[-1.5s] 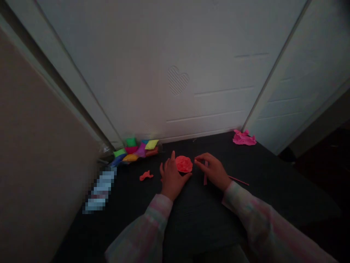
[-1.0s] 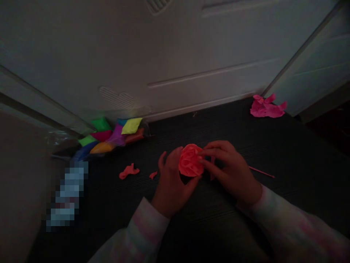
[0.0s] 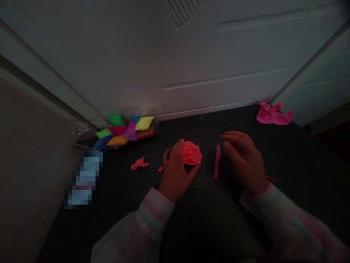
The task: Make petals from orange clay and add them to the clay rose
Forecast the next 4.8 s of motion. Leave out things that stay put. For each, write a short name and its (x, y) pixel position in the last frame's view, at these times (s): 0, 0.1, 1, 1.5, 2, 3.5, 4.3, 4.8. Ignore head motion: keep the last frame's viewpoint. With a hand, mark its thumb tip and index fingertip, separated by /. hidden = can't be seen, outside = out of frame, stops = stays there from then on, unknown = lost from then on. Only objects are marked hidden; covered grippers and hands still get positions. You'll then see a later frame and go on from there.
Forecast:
small orange clay scrap: (160, 169) (160, 169) (178, 195) (190, 202) hidden hidden (162, 178) (161, 182)
tiny orange clay ball: hidden hidden hidden hidden hidden (196, 214) (194, 204) (193, 205)
left hand: (197, 167)/(183, 140) (199, 169)/(183, 140) (182, 206)/(171, 184) (192, 210)/(186, 201) (202, 216)/(195, 207) (164, 184)/(168, 171) (161, 187)/(164, 171) (165, 194)/(168, 180)
right hand: (225, 144)/(220, 138) (224, 143)/(219, 138) (201, 217)/(192, 202) (196, 219)/(188, 211) (199, 212)/(195, 211) (195, 218)/(199, 227) (196, 213)/(188, 205) (199, 212)/(191, 203)

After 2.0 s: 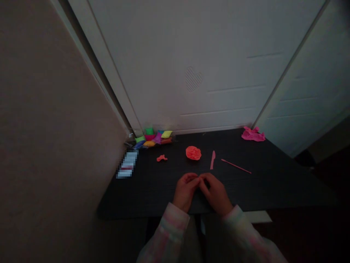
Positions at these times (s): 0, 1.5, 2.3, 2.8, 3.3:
left hand: (201, 179)/(197, 177) (178, 169)/(181, 162) (177, 170)/(179, 161) (180, 172)/(181, 164) (188, 170)/(196, 169)
right hand: (199, 180)/(197, 181) (197, 182)/(200, 191) (198, 182)/(193, 181) (199, 181)/(195, 179) (194, 189)/(190, 187)

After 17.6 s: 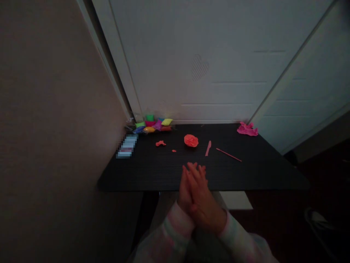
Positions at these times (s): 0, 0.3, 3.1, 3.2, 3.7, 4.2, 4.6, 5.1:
tiny orange clay ball: hidden hidden hidden hidden (194, 186) (190, 183) (198, 169) (202, 137)
right hand: (188, 208)/(184, 171) (192, 195)/(186, 162) (188, 186)/(184, 160) (188, 182)/(185, 159) (221, 169)/(213, 164) (192, 186)/(185, 182) (198, 170)/(196, 169) (201, 137)/(200, 138)

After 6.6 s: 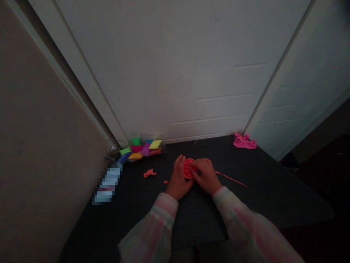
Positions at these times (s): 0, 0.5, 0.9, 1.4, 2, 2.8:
left hand: (191, 177)/(185, 157) (192, 178)/(186, 157) (192, 177)/(186, 158) (192, 178)/(184, 156) (169, 183)/(172, 178) unknown
right hand: (193, 170)/(188, 167) (190, 171)/(186, 168) (191, 171)/(186, 166) (198, 162)/(195, 161) (200, 162)/(196, 161) (196, 175)/(192, 171)

